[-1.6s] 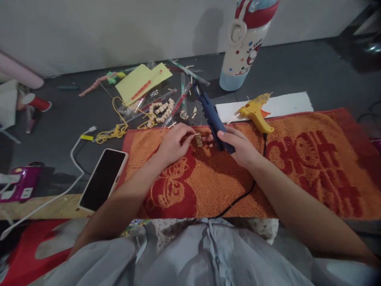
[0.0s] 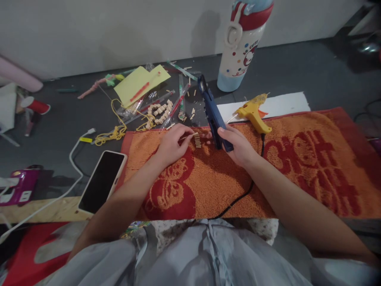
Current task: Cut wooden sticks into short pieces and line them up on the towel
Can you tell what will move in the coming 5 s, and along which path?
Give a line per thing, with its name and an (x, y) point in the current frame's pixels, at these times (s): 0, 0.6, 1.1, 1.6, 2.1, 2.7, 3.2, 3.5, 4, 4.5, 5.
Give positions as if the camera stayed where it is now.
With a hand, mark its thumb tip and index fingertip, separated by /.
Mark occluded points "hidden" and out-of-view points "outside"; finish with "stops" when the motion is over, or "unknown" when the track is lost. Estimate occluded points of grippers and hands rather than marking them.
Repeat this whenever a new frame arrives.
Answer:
long thin wooden stick: (192, 135) (191, 135) (192, 134) (190, 132) (189, 134) (189, 134) (189, 135) (190, 135) (189, 135) (188, 135) (186, 124)
left hand: (193, 136)/(193, 135) (192, 135)/(193, 134) (192, 135)/(194, 134) (190, 132)/(192, 132) (192, 133)/(193, 134) (192, 134)/(193, 135) (191, 135)/(193, 136) (192, 142)/(193, 137) (192, 135)/(193, 136) (192, 135)/(192, 136) (186, 125)/(186, 127)

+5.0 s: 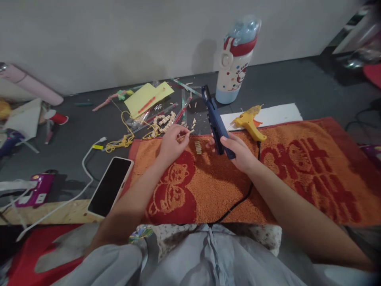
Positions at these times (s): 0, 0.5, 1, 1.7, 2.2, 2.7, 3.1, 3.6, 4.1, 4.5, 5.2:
dark blue cutting pliers: (215, 122) (201, 138) (198, 143) (195, 144) (195, 145) (195, 143) (202, 130) (192, 136) (193, 136) (203, 129) (197, 142)
long thin wooden stick: (188, 133) (166, 122) (167, 127) (169, 129) (169, 129) (169, 129) (183, 115) (173, 121) (174, 120) (183, 114) (176, 135)
left hand: (188, 134)/(188, 135) (169, 126)/(164, 127) (172, 130)/(157, 129) (177, 133)/(161, 132) (176, 135)/(160, 132) (175, 134)/(163, 130) (197, 143)/(189, 141) (206, 149)/(199, 137) (206, 149)/(199, 138) (169, 126)/(163, 118) (173, 139)/(175, 149)
right hand: (219, 138)/(213, 140) (208, 162)/(203, 138) (207, 166)/(200, 140) (205, 168)/(198, 146) (206, 166)/(199, 146) (205, 162)/(199, 142) (208, 151)/(203, 137) (201, 161)/(192, 144) (202, 159)/(193, 141) (211, 149)/(206, 137) (207, 162)/(199, 141)

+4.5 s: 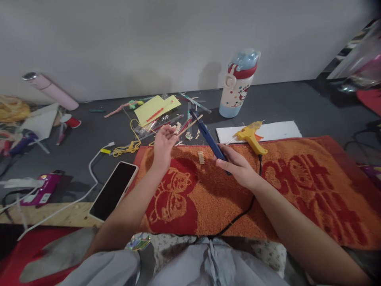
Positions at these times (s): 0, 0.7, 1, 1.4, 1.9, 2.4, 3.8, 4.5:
dark blue cutting pliers: (208, 140) (202, 151) (202, 152) (202, 151) (201, 151) (197, 148) (200, 152) (198, 158)
long thin wooden stick: (190, 126) (183, 144) (183, 143) (182, 143) (180, 138) (181, 135) (180, 140) (180, 145)
left hand: (177, 136)/(171, 128) (179, 147)/(181, 157) (178, 148)/(181, 156) (176, 149)/(180, 156) (179, 145)/(179, 150) (211, 159)/(206, 156) (179, 142)/(180, 145) (181, 150)/(182, 144)
right hand: (215, 159)/(210, 147) (211, 172)/(204, 151) (211, 172)/(204, 151) (211, 172)/(205, 155) (209, 169)/(203, 155) (205, 170)/(198, 154) (206, 173)/(202, 153) (210, 183)/(201, 158)

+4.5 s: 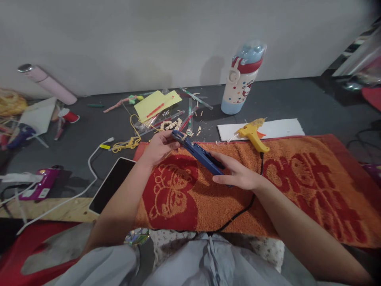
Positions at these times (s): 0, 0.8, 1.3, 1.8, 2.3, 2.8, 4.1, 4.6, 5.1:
left hand: (182, 146)/(183, 140) (185, 145)/(183, 143) (185, 145)/(183, 142) (187, 147)/(187, 138) (187, 146)/(187, 140) (187, 144)/(186, 140) (181, 139)/(184, 145) (182, 140)/(183, 149) (181, 140)/(183, 149)
right hand: (211, 179)/(203, 154) (211, 185)/(203, 154) (211, 191)/(201, 153) (216, 184)/(202, 154) (217, 183)/(202, 154) (215, 181)/(204, 152) (212, 176)/(205, 148) stops

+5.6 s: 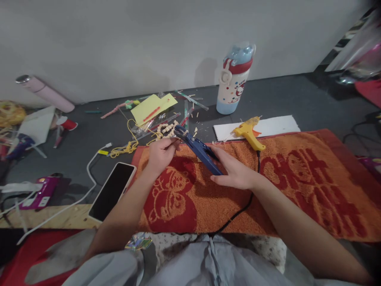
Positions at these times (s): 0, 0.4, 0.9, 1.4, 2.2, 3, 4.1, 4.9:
right hand: (210, 177)/(202, 148) (213, 177)/(202, 147) (211, 178)/(202, 147) (211, 178)/(202, 148) (210, 177)/(203, 149) (209, 173)/(200, 155) (207, 174)/(200, 158) (209, 173)/(200, 153)

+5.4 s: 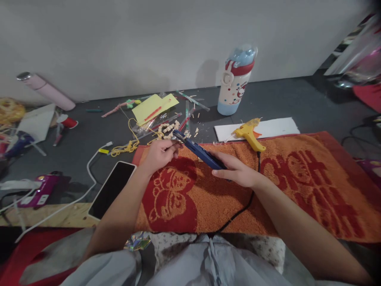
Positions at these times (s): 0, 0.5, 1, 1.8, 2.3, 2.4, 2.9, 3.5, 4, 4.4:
left hand: (180, 145)/(180, 154) (178, 143)/(177, 155) (177, 143)/(178, 153) (183, 147)/(183, 144) (184, 144)/(183, 145) (183, 143)/(181, 145) (181, 150)/(182, 140) (179, 152)/(179, 144) stops
right hand: (210, 173)/(201, 156) (209, 171)/(200, 158) (209, 173)/(200, 152) (209, 173)/(200, 155) (208, 171)/(200, 156) (208, 170)/(200, 154) (211, 180)/(203, 154) (213, 182)/(201, 154) stops

